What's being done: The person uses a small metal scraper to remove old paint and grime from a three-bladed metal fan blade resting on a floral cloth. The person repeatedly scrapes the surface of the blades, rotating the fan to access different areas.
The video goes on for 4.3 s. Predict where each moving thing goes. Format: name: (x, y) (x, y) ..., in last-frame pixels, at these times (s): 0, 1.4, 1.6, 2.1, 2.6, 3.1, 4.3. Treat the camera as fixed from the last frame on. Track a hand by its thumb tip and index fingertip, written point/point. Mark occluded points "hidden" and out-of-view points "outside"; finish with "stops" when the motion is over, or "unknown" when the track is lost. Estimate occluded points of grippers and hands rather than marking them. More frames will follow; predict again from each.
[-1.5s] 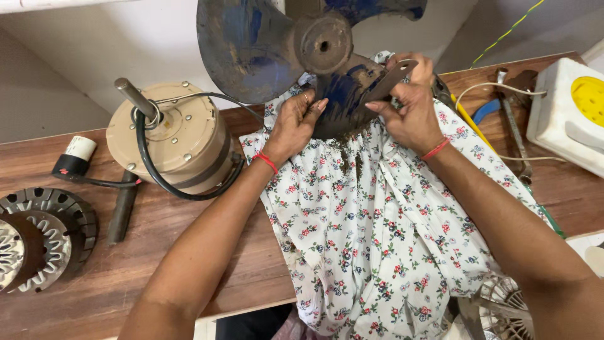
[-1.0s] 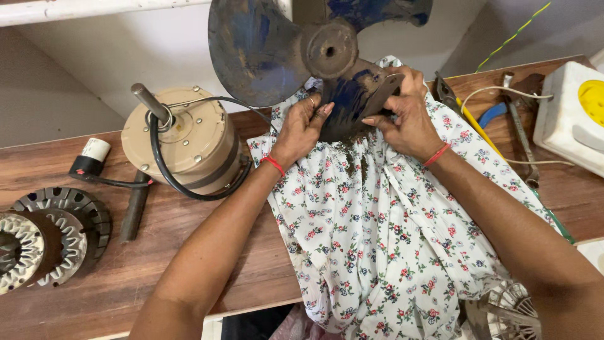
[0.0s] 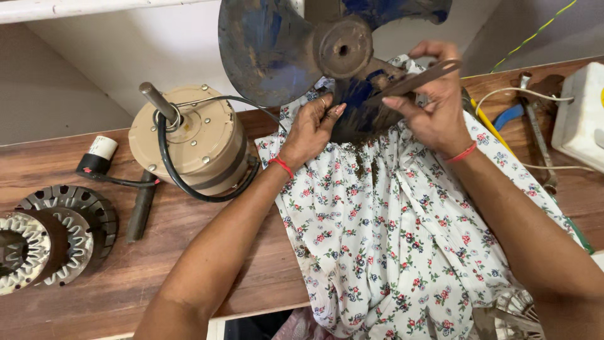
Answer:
flat metal scraper: (412, 83) (396, 125) (385, 127) (450, 82) (435, 81) (407, 94) (426, 83)
left hand: (341, 108)/(332, 117) (343, 106)/(341, 109) (344, 108)/(341, 107) (336, 109)/(323, 101) (334, 109)/(328, 81) (333, 110)/(330, 84) (336, 113)/(335, 89)
right hand: (378, 109)/(382, 97) (403, 106)/(405, 94) (377, 138)/(377, 104) (432, 93)/(435, 79) (422, 85)/(427, 81) (404, 98)/(408, 96) (416, 86)/(421, 84)

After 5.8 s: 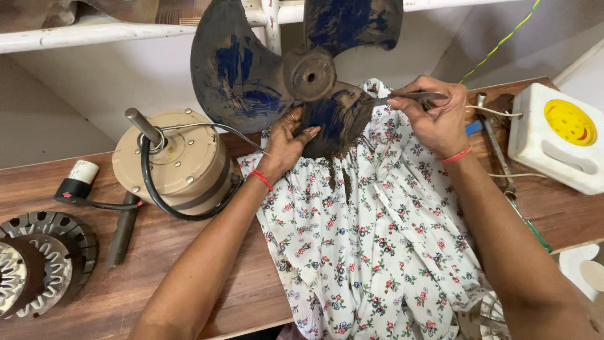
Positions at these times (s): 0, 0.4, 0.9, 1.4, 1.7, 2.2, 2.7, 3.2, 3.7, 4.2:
flat metal scraper: (406, 97) (411, 94) (371, 124) (420, 93) (418, 96) (409, 96) (390, 100) (402, 104) (385, 111) (408, 102)
right hand: (392, 100)/(396, 97) (398, 95)/(402, 94) (368, 128)/(372, 125) (406, 91)/(410, 95) (404, 96)/(408, 97) (396, 95)/(400, 97) (377, 101)/(384, 104) (386, 106)/(391, 107) (372, 115)/(377, 115) (390, 103)/(394, 105)

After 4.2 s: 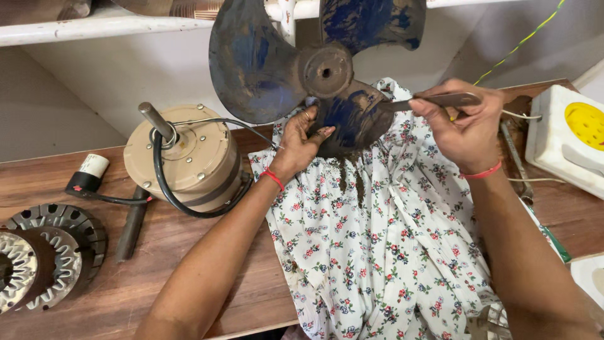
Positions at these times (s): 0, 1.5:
flat metal scraper: (428, 102) (409, 112)
right hand: (410, 103)/(414, 106) (404, 114)/(409, 111)

